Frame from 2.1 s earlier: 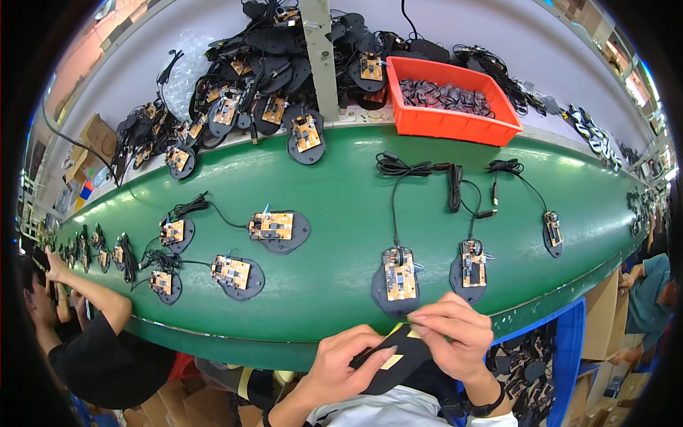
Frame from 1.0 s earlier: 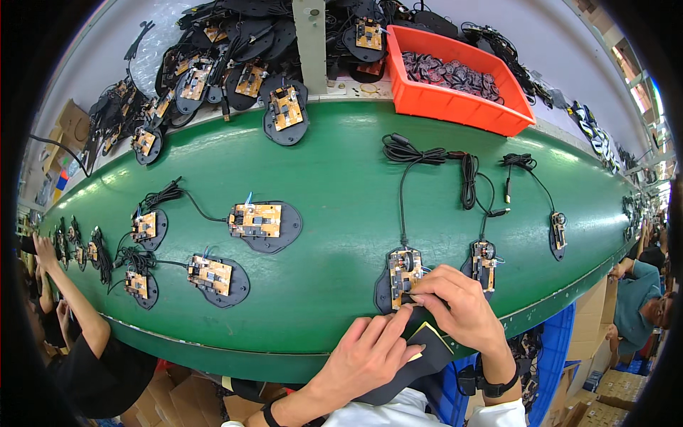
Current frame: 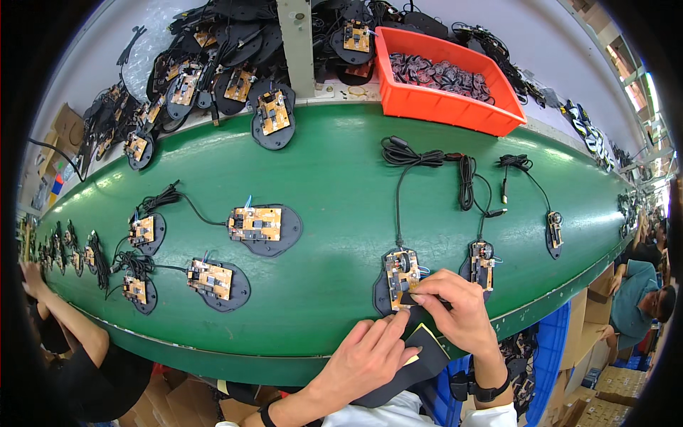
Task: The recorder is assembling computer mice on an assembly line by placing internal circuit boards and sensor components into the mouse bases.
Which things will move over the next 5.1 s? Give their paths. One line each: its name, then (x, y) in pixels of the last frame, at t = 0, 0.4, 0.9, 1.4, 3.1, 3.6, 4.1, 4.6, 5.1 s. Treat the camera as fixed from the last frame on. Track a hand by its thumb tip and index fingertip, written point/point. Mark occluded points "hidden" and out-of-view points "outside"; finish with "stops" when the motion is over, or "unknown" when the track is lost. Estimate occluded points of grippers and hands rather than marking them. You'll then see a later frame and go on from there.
black sticker sheet with yellow backing: (412, 363) (416, 359) (418, 359) (335, 337) (423, 363) (416, 349) (389, 327) (398, 337) (397, 353)
wired mouse base with circuit board: (399, 281) (405, 280) (411, 272) (441, 276) (519, 235) stops
wired mouse base with circuit board: (263, 226) (263, 226) (263, 226) (263, 226) (407, 299) (409, 284) (428, 285) stops
wired mouse base with circuit board: (217, 282) (217, 282) (217, 282) (217, 282) (217, 282) (217, 282) (338, 256) (331, 255) (350, 263)
small black sticker: (408, 298) (411, 291) (418, 283) hidden hidden hidden hidden hidden hidden
handful of grey scroll wheels: hidden hidden hidden hidden hidden hidden hidden (451, 75) (390, 219)
left hand: (415, 351)/(384, 349) (413, 347)/(388, 344) (418, 344)/(392, 342) (326, 317)/(299, 321) (423, 361)/(403, 352) (409, 344)/(386, 340) (371, 316)/(350, 317) (378, 329)/(355, 325) (389, 344)/(360, 345)
right hand: (420, 297)/(420, 289) (423, 297)/(427, 282) (428, 279)/(453, 236) (435, 260)/(444, 240) (420, 288)/(404, 267) (420, 275)/(418, 256) (421, 247)/(415, 208) (453, 87)/(449, 83) (389, 238)/(370, 215)

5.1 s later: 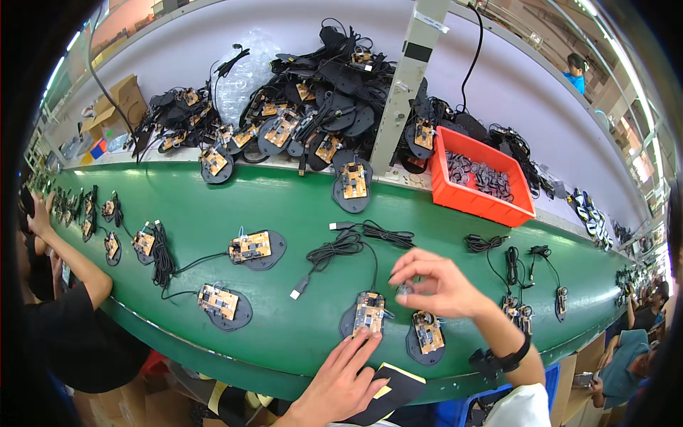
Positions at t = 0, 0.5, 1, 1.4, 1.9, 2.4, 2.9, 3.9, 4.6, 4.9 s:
black sticker sheet with yellow backing: (391, 391) (378, 386) (400, 400) (418, 412) (405, 413) (376, 403) (381, 398) (385, 395) (361, 384) (353, 396)
wired mouse base with circuit board: (427, 335) (427, 335) (427, 335) (427, 335) (427, 335) (427, 335) (394, 327) (400, 326) (391, 331) (391, 331)
wired mouse base with circuit board: (366, 317) (352, 314) (352, 314) (352, 314) (352, 314) (352, 314) (352, 314) (352, 314) (352, 314) (360, 326)
small black sticker: hidden hidden hidden hidden hidden (453, 367) (398, 336) (403, 331) (392, 341) (392, 341)
handful of grey scroll wheels: (406, 288) (468, 335) (450, 390) (466, 400) (465, 398) (468, 374) (421, 341) (426, 339) (426, 344) (409, 333)
left hand: (386, 383)/(362, 380) (361, 375)/(350, 379) (377, 390)/(359, 402) (418, 414)/(417, 403) (405, 407)/(406, 400) (379, 391)/(371, 381) (388, 386)/(370, 380) (392, 383)/(373, 374) (366, 374)/(344, 367) (359, 385)/(337, 374)
right hand: (402, 302)/(392, 283) (452, 333)/(456, 329) (415, 407)/(418, 380) (439, 415)/(445, 400) (430, 408)/(441, 401) (441, 368)/(450, 364) (401, 338)/(398, 331) (402, 337)/(413, 333) (426, 343)/(417, 328) (400, 338)/(396, 311)

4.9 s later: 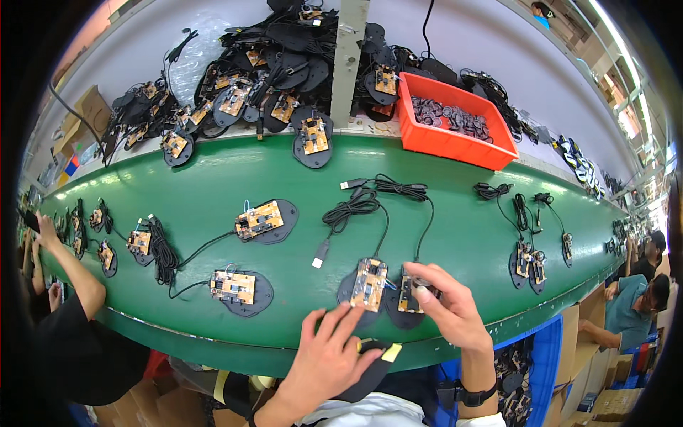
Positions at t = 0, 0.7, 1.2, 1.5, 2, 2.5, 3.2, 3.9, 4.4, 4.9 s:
black sticker sheet with yellow backing: (371, 368) (374, 371) (373, 374) (344, 359) (329, 357) (367, 371) (369, 370) (365, 371) (306, 337) (273, 367)
wired mouse base with circuit board: (366, 288) (370, 302) (367, 304) (367, 301) (367, 301) (368, 298) (372, 296) (374, 298) (359, 305) (359, 305)
wired mouse base with circuit board: (239, 289) (239, 289) (239, 289) (239, 289) (239, 289) (239, 289) (239, 289) (239, 289) (239, 289) (222, 311)
small black sticker: hidden hidden hidden hidden (343, 375) (377, 307) (379, 301) (381, 307) (362, 312) hidden
left hand: (375, 354)/(349, 346) (382, 361)/(354, 357) (380, 362)/(352, 359) (343, 346)/(340, 336) (323, 329)/(318, 334) (372, 357)/(355, 351) (377, 354)/(350, 355) (375, 353)/(349, 352) (313, 297)/(292, 295) (265, 339)/(244, 342)
right hand: (414, 294)/(405, 264) (377, 295)/(377, 275) (373, 293)/(375, 268) (360, 363)/(353, 326) (352, 377)/(349, 373) (387, 310)/(381, 298) (383, 311)/(381, 297) (387, 307)/(394, 290) (382, 288)/(375, 285) (291, 248)/(275, 226)

